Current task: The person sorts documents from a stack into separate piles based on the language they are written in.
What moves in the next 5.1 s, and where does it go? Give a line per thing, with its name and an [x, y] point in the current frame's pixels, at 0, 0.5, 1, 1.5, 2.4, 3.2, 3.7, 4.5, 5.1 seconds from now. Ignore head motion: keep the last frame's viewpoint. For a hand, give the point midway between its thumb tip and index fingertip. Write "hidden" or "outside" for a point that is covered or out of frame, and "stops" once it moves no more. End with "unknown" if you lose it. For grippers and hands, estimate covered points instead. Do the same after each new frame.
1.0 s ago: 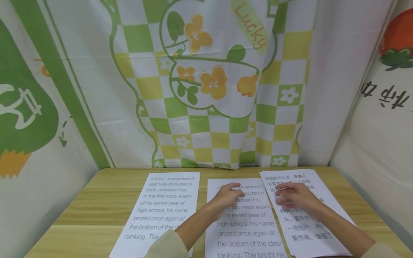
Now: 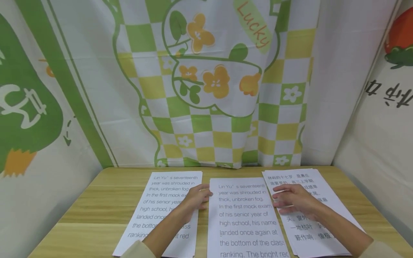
white sheet with English text: [245, 218] [245, 218] [246, 217] [246, 217] [242, 221] [243, 221] [246, 220] [235, 226] [235, 227]
left hand: [205, 188] [203, 187] [201, 184] [201, 185] [198, 185] [200, 186] [201, 187] [195, 186] [186, 192]
right hand: [269, 192] [268, 191] [268, 192] [268, 192] [267, 193] [267, 192] [266, 192] [259, 198] [258, 199]

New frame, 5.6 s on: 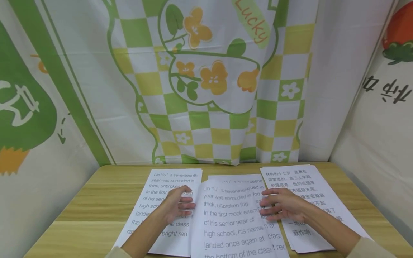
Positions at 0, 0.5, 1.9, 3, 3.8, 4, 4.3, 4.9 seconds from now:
white sheet with English text: [233, 221] [232, 221] [232, 215] [197, 208] [176, 207] [174, 207] [169, 208] [166, 209]
left hand: [185, 188] [190, 191] [193, 185] [165, 177] [149, 174] [148, 173] [146, 173] [142, 175]
right hand: [255, 196] [253, 197] [251, 186] [221, 179] [202, 189] [201, 188] [197, 188] [194, 187]

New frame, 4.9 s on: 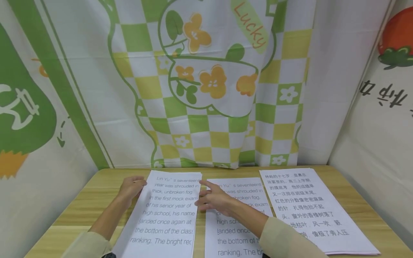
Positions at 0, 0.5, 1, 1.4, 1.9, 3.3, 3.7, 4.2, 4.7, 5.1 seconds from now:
left hand: [141, 178] [152, 177] [179, 179] [192, 187] [196, 191] [198, 197] [198, 197] [197, 193] [200, 193] [202, 195]
right hand: [193, 190] [199, 190] [230, 184] [252, 181] [262, 186] [264, 189] [265, 190] [261, 194] [261, 190] [261, 190]

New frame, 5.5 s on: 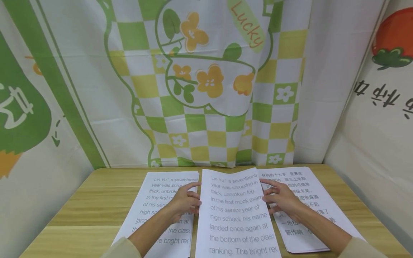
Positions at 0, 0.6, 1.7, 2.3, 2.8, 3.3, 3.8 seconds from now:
white sheet with English text: [235, 211] [213, 207] [181, 207] [168, 206] [163, 209] [159, 212] hidden
left hand: [196, 192] [177, 186] [151, 184] [140, 183] [135, 186] [134, 190] unknown
right hand: [255, 187] [235, 181] [207, 187] [197, 191] [191, 193] [189, 194] unknown

